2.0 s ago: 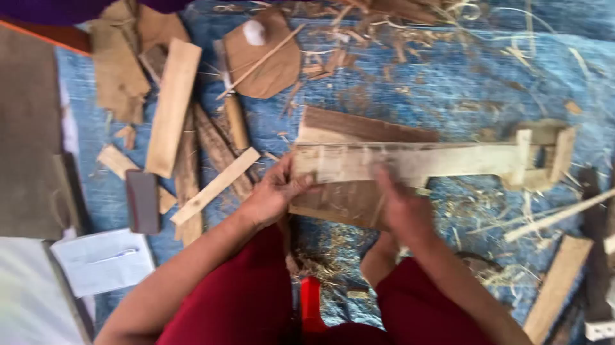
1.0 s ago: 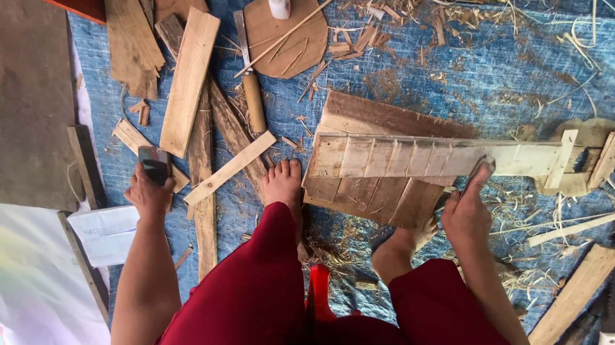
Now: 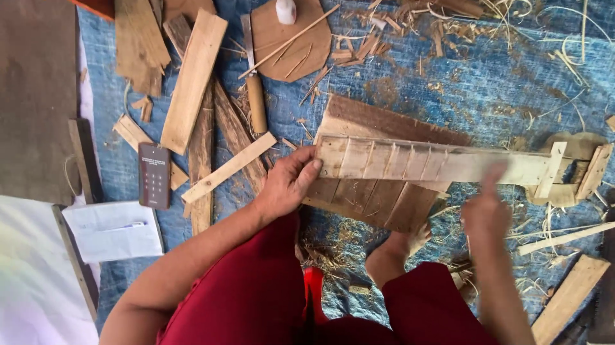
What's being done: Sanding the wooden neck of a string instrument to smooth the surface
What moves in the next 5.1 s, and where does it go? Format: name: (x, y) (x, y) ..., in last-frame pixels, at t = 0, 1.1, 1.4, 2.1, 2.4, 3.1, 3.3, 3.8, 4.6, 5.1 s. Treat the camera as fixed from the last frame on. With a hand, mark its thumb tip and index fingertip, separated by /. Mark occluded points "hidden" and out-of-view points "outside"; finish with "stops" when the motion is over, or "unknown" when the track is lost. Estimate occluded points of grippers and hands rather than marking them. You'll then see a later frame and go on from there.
wooden instrument neck: (461, 165) (455, 158) (451, 159) (459, 158) (458, 159) (440, 157) (438, 159) (429, 162) stops
small gray sandpaper piece: (494, 171) (478, 163) (473, 163) (480, 163) (480, 163) (494, 160) (412, 159) (443, 165) (468, 172) (533, 165)
smartphone: (155, 176) (154, 160) (153, 163) (155, 165) (154, 172) (208, 183) stops
left hand: (320, 160)/(330, 156) (170, 173)/(134, 148) (173, 167)/(141, 158) (177, 178)/(137, 158) (157, 177)/(123, 169) (320, 135)/(321, 105) (322, 148)/(330, 144) (324, 152)/(333, 141) (319, 155)/(327, 144) (316, 156)/(326, 152)
right hand: (470, 205)/(490, 165) (453, 191)/(484, 160) (452, 195)/(479, 160) (460, 191)/(485, 161) (460, 191)/(486, 159) (482, 192)/(503, 159) (410, 185)/(416, 156) (435, 185)/(444, 160) (466, 195)/(478, 171) (513, 189)/(539, 160)

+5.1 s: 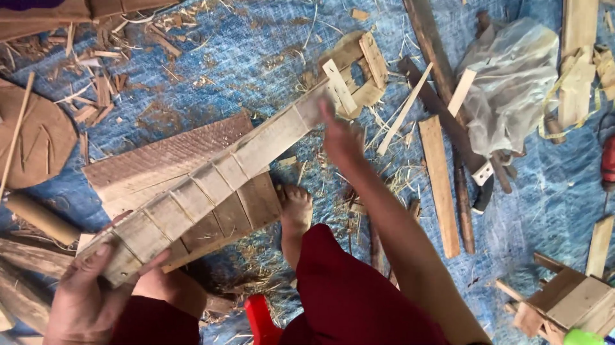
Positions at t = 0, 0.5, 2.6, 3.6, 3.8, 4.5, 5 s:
wooden instrument neck: (242, 161) (241, 160) hidden (247, 167) (244, 171) (242, 173) (239, 172)
small gray sandpaper piece: (322, 103) (306, 103) (355, 102) (254, 163) (173, 234) (154, 221) (296, 116)
right hand: (327, 129)/(320, 97) (309, 129)/(300, 117) (351, 128)/(353, 94) (260, 193)/(255, 163) (209, 252)/(160, 235) (149, 220)/(160, 224) (303, 140)/(285, 108)

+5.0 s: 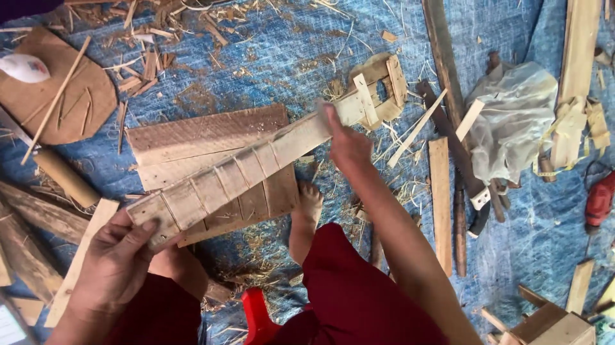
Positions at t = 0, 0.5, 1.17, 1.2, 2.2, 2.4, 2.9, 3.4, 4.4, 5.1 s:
wooden instrument neck: (269, 156) (273, 156) (293, 150) (293, 151) (278, 157) (276, 155) (263, 161) (266, 160) (287, 146) (291, 147)
small gray sandpaper piece: (328, 113) (327, 126) (340, 154) (348, 155) (328, 160) (325, 163) (339, 163) (344, 155) (345, 143) (315, 134)
left hand: (152, 227)/(152, 216) (139, 221)/(151, 230) (182, 254)/(180, 228) (181, 255)/(181, 228) (140, 233)/(152, 202) (144, 216)/(146, 202) (107, 207)/(120, 208) (121, 215)/(127, 189) (165, 210)/(171, 202) (186, 212)/(187, 200)
right hand: (329, 137)/(320, 103) (331, 158)/(327, 123) (337, 174)/(337, 147) (340, 174)/(342, 146) (328, 175)/(323, 154) (324, 183)/(328, 165) (330, 175)/(321, 168) (333, 156)/(328, 161) (349, 137)/(338, 132) (327, 155)/(315, 127)

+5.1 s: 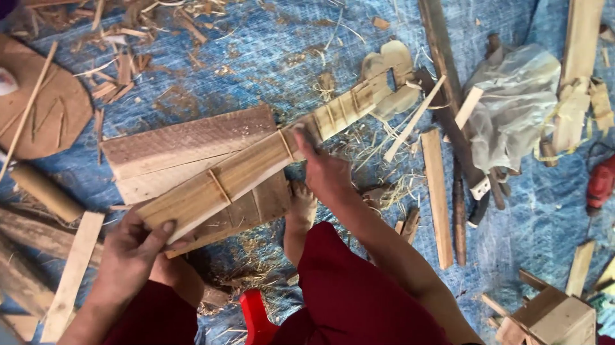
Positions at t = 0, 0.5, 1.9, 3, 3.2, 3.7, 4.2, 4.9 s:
wooden instrument neck: (279, 149) (281, 148) (280, 175) (285, 182) (286, 184) (276, 187) (275, 187) (286, 184)
small gray sandpaper piece: (305, 134) (346, 146) (323, 143) (371, 125) (360, 145) (334, 156) (314, 172) (362, 146)
left hand: (170, 226)/(171, 212) (171, 215)/(185, 206) (142, 274)/(150, 241) unknown
right hand: (318, 155)/(303, 127) (346, 164)/(347, 141) (340, 146)/(327, 138) (374, 135)/(366, 118) (366, 166)/(361, 140) (338, 178)/(342, 151) (330, 188)/(325, 160) (361, 172)/(367, 138)

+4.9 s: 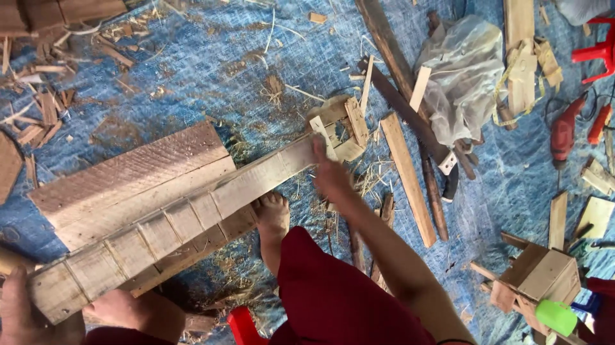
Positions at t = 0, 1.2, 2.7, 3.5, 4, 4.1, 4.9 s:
wooden instrument neck: (209, 206) (208, 209) hidden hidden (244, 184) stops
small gray sandpaper piece: (318, 143) (247, 182) (318, 175) stops
long light-brown wooden plank: (407, 180) (407, 180) (369, 124) (334, 91) stops
left hand: (68, 287)/(33, 273) (70, 292)/(78, 280) unknown
right hand: (322, 169)/(321, 134) (263, 206)/(246, 181) (379, 157)/(391, 143) (375, 188)/(378, 166) (330, 242)/(325, 225) (336, 232)/(339, 210) (336, 211)/(343, 187)

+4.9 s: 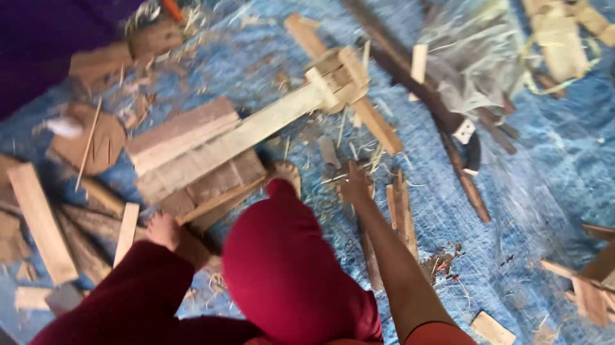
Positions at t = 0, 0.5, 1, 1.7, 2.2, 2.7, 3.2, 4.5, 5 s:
wooden instrument neck: (250, 132) (250, 132) (250, 132) (250, 132) (250, 147) (250, 146) (251, 149) (260, 133) (261, 137)
small gray sandpaper piece: (329, 150) (329, 150) (325, 150) (319, 138) (271, 111) (303, 99) (261, 110) (263, 122) (286, 110)
left hand: (164, 222)/(168, 224) (224, 188)/(226, 191) (265, 162)/(274, 165) (250, 134)/(254, 136) (137, 209)/(135, 216) (134, 208)/(134, 212) (136, 215)/(137, 218) (151, 213)/(155, 204) (156, 219)/(163, 211)
right hand: (345, 184)/(351, 162) (320, 180)/(323, 165) (318, 166)/(325, 147) (319, 144)/(319, 133) (275, 118)/(267, 104) (291, 113)/(299, 93) (262, 120)/(258, 103) (272, 129)/(262, 112) (283, 133)/(281, 115)

